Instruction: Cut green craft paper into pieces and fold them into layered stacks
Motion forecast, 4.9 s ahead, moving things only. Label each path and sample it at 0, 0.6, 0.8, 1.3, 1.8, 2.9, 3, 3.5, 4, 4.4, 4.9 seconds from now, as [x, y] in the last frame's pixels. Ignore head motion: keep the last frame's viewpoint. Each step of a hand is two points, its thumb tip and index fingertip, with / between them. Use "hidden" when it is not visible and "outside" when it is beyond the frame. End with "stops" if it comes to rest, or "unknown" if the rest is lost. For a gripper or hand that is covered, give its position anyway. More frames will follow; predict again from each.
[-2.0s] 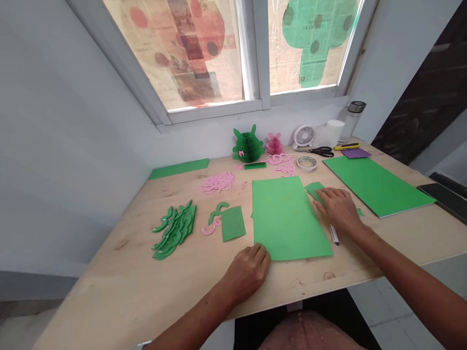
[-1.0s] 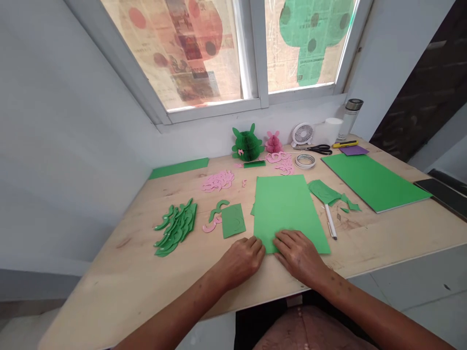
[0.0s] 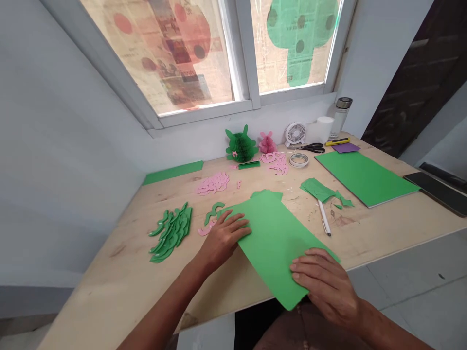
large green paper sheet: [277, 243] [267, 267] [264, 261] [260, 255] [266, 254] [265, 257] [265, 257] [265, 257] [264, 255] [266, 256] [272, 255]
light blue thread snips: hidden [272, 231] [272, 231] [272, 231] [272, 231] [275, 233] [275, 233] [302, 212] [305, 204] stops
left hand: [240, 233]/[252, 232] [242, 299]/[237, 315] [245, 265]/[251, 253] [266, 286]/[273, 261] [265, 277]/[272, 249] [264, 283]/[271, 253] [263, 283]/[271, 253] [263, 281]/[271, 255] [266, 279]/[272, 250] [270, 281]/[274, 249] [231, 250]/[233, 235]
right hand: [310, 288]/[293, 280] [330, 298]/[319, 289] [324, 275]/[323, 284] [318, 262]/[329, 280] [312, 229]/[307, 232] [276, 233]/[277, 234] [276, 232]/[278, 234] [294, 200]/[294, 204] [298, 265]/[289, 246] [295, 276]/[286, 257] [298, 279]/[288, 257]

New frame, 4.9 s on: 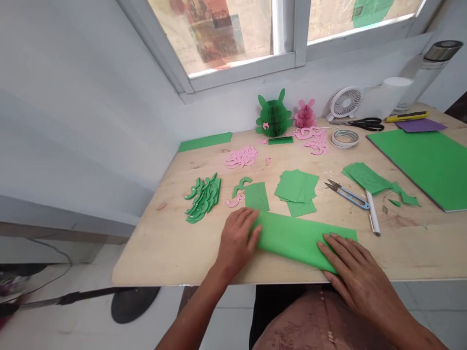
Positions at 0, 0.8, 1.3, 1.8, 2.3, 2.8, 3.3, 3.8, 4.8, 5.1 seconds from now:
large green paper sheet: [299, 240] [302, 248] [304, 250] [304, 249] [306, 249] [306, 249] [305, 249] [301, 249] [289, 247] [301, 245]
left hand: [259, 228]/[261, 213] [241, 244]/[244, 232] [242, 245]/[246, 236] [248, 249]/[250, 237] [255, 259]/[254, 237] [255, 258]/[252, 237] [255, 257]/[251, 236] [257, 261]/[253, 236] stops
right hand: [327, 272]/[318, 247] [330, 275]/[319, 249] [294, 271]/[287, 249] [295, 270]/[286, 251] [298, 271]/[286, 249] [300, 271]/[285, 250] [298, 270]/[285, 248] [293, 269]/[285, 248] [329, 235]/[322, 216] [359, 214]/[353, 192]

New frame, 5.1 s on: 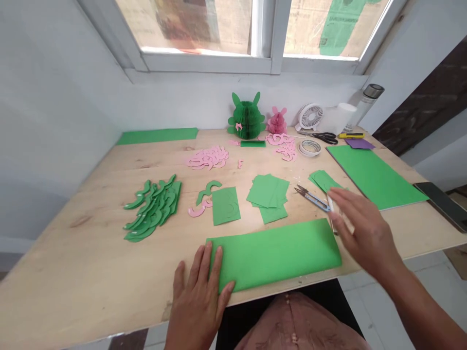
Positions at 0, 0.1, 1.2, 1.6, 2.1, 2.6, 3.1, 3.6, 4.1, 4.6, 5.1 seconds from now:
right hand: [328, 218]/[323, 198] [281, 277]/[266, 253] [242, 319]/[231, 287] [249, 320]/[238, 288] [278, 309]/[268, 277] [256, 325]/[247, 293] [269, 313]/[258, 290] [269, 312]/[258, 290] [269, 312]/[258, 289] [267, 311]/[257, 287] [273, 306]/[258, 289]

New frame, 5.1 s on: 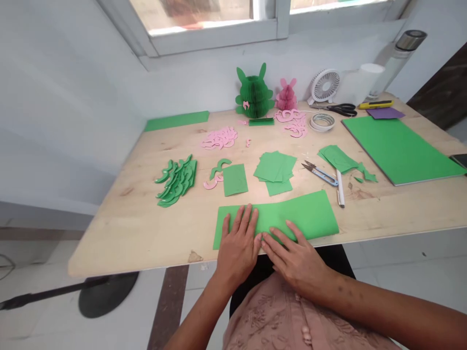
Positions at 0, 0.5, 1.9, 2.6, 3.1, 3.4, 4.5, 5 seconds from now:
left hand: [258, 235]/[259, 213] [261, 237]/[264, 214] [264, 238]/[265, 214] [266, 242]/[262, 215] [271, 238]/[271, 214] [275, 242]/[273, 215] unknown
right hand: [274, 261]/[261, 247] [301, 256]/[289, 242] [300, 250]/[292, 230] [323, 218]/[329, 193] [309, 238]/[301, 216] [284, 256]/[277, 235] [324, 254]/[320, 235] [306, 256]/[304, 232]

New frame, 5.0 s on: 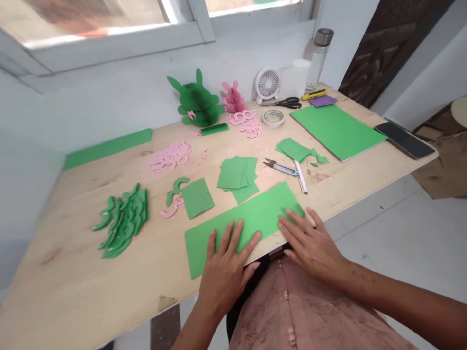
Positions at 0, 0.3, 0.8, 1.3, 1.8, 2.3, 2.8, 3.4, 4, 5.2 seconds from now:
right hand: [285, 251]/[277, 229] [315, 239]/[305, 218] [295, 247]/[286, 225] [298, 198]/[291, 184] [284, 189]/[289, 197] [281, 191]/[292, 197] [283, 187]/[294, 197] [288, 198]/[283, 182] [281, 244]/[268, 224] [306, 159]/[303, 153]

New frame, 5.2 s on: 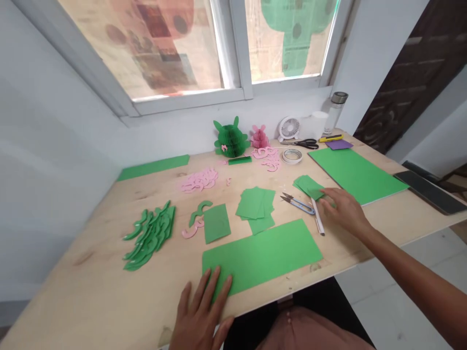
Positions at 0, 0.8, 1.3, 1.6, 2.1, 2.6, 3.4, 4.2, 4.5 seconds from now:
large green paper sheet: [263, 256] [262, 255] [264, 255] [259, 255] [253, 256] [260, 256] stops
small green paper piece with traced outline: [309, 187] [310, 184] [272, 195] [228, 245] [211, 271] [222, 275] [211, 268] [221, 268] [221, 268]
left hand: [226, 312]/[232, 280] [229, 311]/[233, 279] [227, 306]/[230, 277] [215, 304]/[212, 276] [185, 297]/[193, 284] [201, 309]/[214, 293] [203, 297]/[209, 281] [224, 299]/[223, 280] [222, 300]/[222, 280]
right hand: [323, 200]/[320, 193] [316, 191]/[315, 182] [284, 204]/[282, 195] [241, 246]/[229, 241] [230, 262]/[214, 256] [240, 279]/[230, 265] [241, 277]/[227, 257] [241, 279]/[228, 264] [240, 282]/[229, 269]

